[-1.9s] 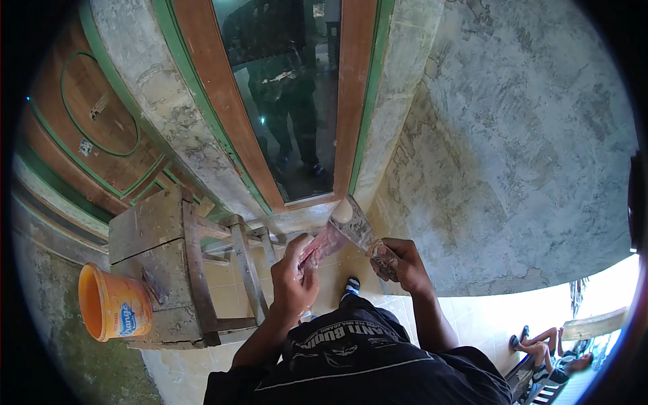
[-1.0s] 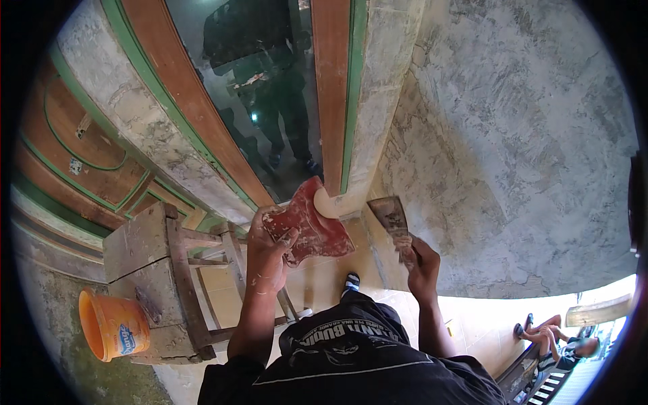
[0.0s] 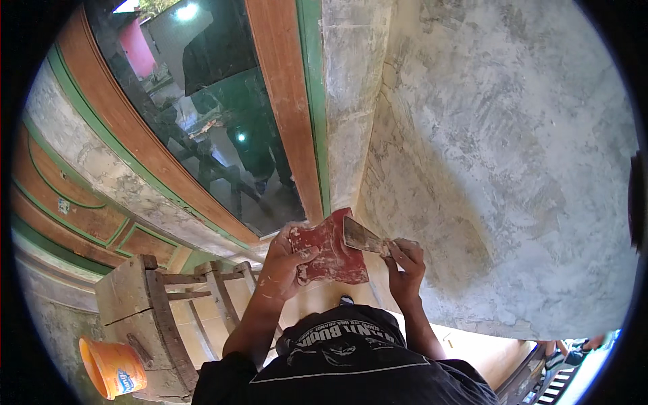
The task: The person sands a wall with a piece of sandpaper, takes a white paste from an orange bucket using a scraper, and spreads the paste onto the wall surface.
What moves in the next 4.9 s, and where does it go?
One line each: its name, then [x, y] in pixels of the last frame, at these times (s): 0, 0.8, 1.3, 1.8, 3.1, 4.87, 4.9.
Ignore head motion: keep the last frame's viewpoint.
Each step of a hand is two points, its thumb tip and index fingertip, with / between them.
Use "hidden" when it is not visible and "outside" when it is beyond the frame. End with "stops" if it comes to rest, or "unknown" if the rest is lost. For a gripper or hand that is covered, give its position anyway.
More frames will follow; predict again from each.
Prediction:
red plastic scraper: [328, 251] [323, 206] [330, 212] [315, 197] [375, 209] hidden hidden
metal putty knife: [368, 241] [363, 220] [373, 202] [351, 209] [409, 209] [400, 195] [401, 195]
left hand: [317, 248]/[310, 228] [314, 210]/[313, 194] [314, 213]/[321, 199] [301, 194]/[303, 177] [357, 200]/[361, 187] unknown
right hand: [386, 258]/[387, 241] [369, 239]/[362, 245] [341, 234]/[354, 219] [333, 237]/[336, 228] [396, 231]/[405, 216] [399, 231]/[386, 219] [402, 231]/[390, 218]

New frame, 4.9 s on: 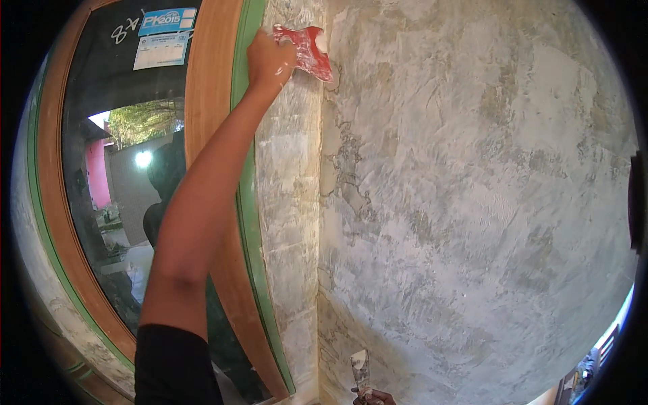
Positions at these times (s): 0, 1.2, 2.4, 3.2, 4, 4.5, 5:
red plastic scraper: [305, 51] outside outside [438, 281] [371, 359] [345, 378] [348, 371]
metal putty knife: [361, 375] [375, 357] [387, 375] [448, 334] [415, 357] [391, 364] [387, 381]
left hand: [290, 42]/[277, 41] outside/[325, 2] [362, 3]/[357, 5] [396, 309]/[402, 269] [344, 359]/[350, 343] [317, 365]/[328, 356] [321, 372]/[325, 362]
right hand: [370, 400]/[357, 393] [385, 388]/[371, 382] [391, 401]/[382, 395] [453, 367]/[439, 369] [422, 381]/[410, 383] [396, 384]/[406, 368] [401, 401]/[387, 404]

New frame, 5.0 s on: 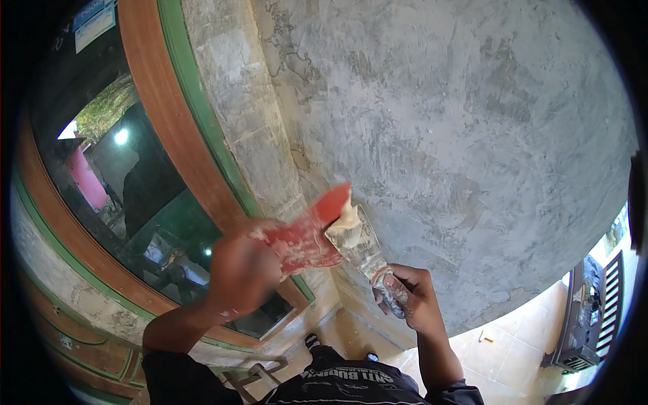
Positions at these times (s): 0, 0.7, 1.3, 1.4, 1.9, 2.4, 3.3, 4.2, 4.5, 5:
red plastic scraper: [306, 238] [299, 260] [279, 264] [280, 266] [289, 261] [311, 286] [276, 241] outside outside outside
metal putty knife: [364, 253] [359, 255] [323, 301] [328, 295] [342, 268] [351, 277] [353, 272] [375, 241] [385, 236] [393, 236]
left hand: [275, 242]/[280, 231] [278, 246]/[286, 234] [268, 246]/[281, 235] [267, 252]/[284, 240] [265, 271]/[262, 248] [280, 278]/[281, 269] [247, 227]/[247, 219] outside outside outside
right hand: [384, 277]/[372, 284] [393, 275]/[386, 257] [358, 308]/[340, 332] [361, 305]/[339, 327] [364, 292]/[358, 295] [343, 286]/[347, 266] [375, 294]/[357, 305] [387, 269]/[370, 265] [393, 267]/[376, 259] [404, 265]/[385, 257]

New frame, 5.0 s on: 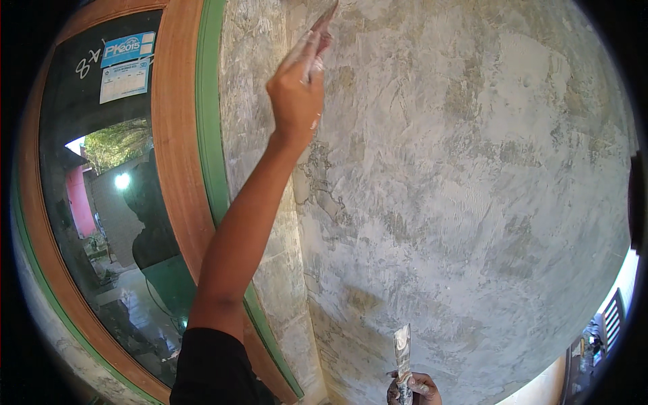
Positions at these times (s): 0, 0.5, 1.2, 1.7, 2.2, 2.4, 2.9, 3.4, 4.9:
red plastic scraper: [322, 28] [350, 70] [345, 74] [349, 263] [350, 355] [333, 370] [318, 380] [286, 307] [354, 190]
metal putty knife: [403, 358] [411, 360] [422, 367] [431, 365] [395, 359] [399, 347] [380, 372] [385, 392] [440, 383]
left hand: [316, 62]/[315, 38] [356, 104]/[363, 74] [354, 111]/[357, 80] [341, 287]/[338, 268] [314, 361]/[309, 337] [309, 365]/[310, 353] [288, 371]/[297, 353] [257, 309]/[268, 289] [358, 238]/[358, 201]
right hand: [413, 382]/[394, 374] [419, 383]/[400, 375] [434, 390]/[411, 385] [439, 387]/[426, 392] [404, 383]/[390, 384] [397, 378]/[389, 373] [369, 398]/[369, 389] outside outside

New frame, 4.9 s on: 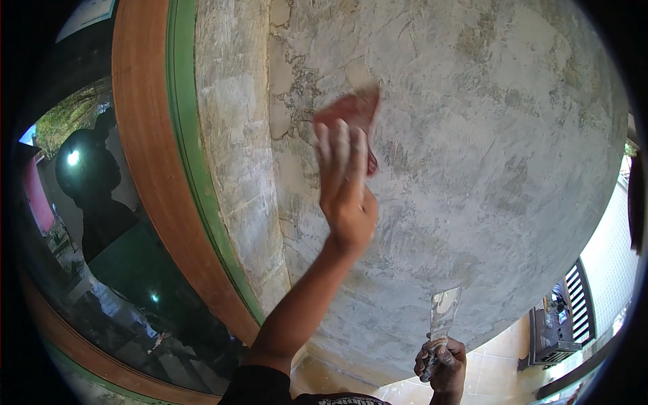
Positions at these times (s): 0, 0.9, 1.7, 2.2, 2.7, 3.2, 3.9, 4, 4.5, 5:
red plastic scraper: [351, 116] [362, 279] [325, 299] [368, 343] [387, 360] [375, 347] [309, 37] [331, 14] [328, 18] [330, 12]
metal putty knife: [440, 322] [401, 301] [393, 315] [407, 334] [412, 330] [406, 330] [432, 328] [433, 327] [436, 322] [443, 319]
left hand: [353, 170]/[359, 128] [339, 301]/[336, 282] [298, 310]/[298, 287] [353, 345]/[356, 334] [368, 354]/[374, 339] [356, 345]/[359, 329] [303, 69]/[299, 38] [321, 52]/[318, 21] [316, 61]/[320, 21] [317, 56]/[322, 15]
right hand: [442, 348]/[428, 349] [415, 327]/[399, 331] [395, 340]/[393, 331] [418, 356]/[400, 363] [400, 352]/[414, 334] [397, 359]/[391, 351] [435, 360]/[422, 354] [436, 358]/[423, 353] [439, 350]/[425, 348] [445, 348]/[432, 348]

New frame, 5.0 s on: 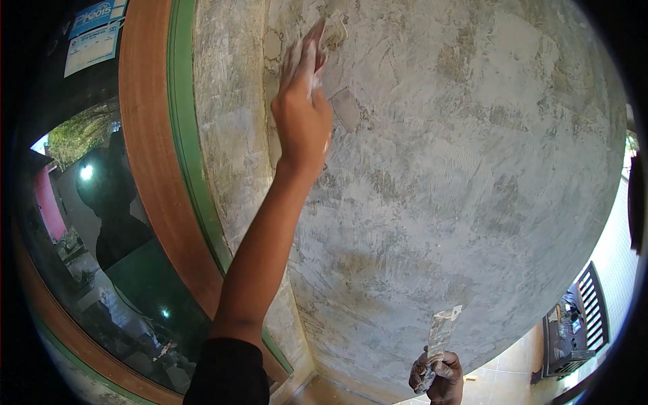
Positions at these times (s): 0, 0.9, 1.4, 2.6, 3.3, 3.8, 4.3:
red plastic scraper: [317, 47] [319, 81] [332, 91] [348, 240] [345, 290] [306, 301] [255, 122]
metal putty knife: [439, 339] [446, 340] [449, 344] [420, 294] [402, 260] [377, 293] [389, 315]
left hand: [308, 90]/[310, 50] [322, 116]/[324, 80] [327, 124]/[336, 85] [310, 249]/[302, 221] [308, 270]/[315, 261] [273, 267]/[288, 256] [236, 107]/[245, 103]
right hand: [440, 368]/[428, 367] [444, 369]/[430, 366] [449, 374]/[435, 369] [434, 327]/[419, 334] [399, 297]/[404, 278] [400, 314]/[401, 299] [395, 336]/[402, 318]

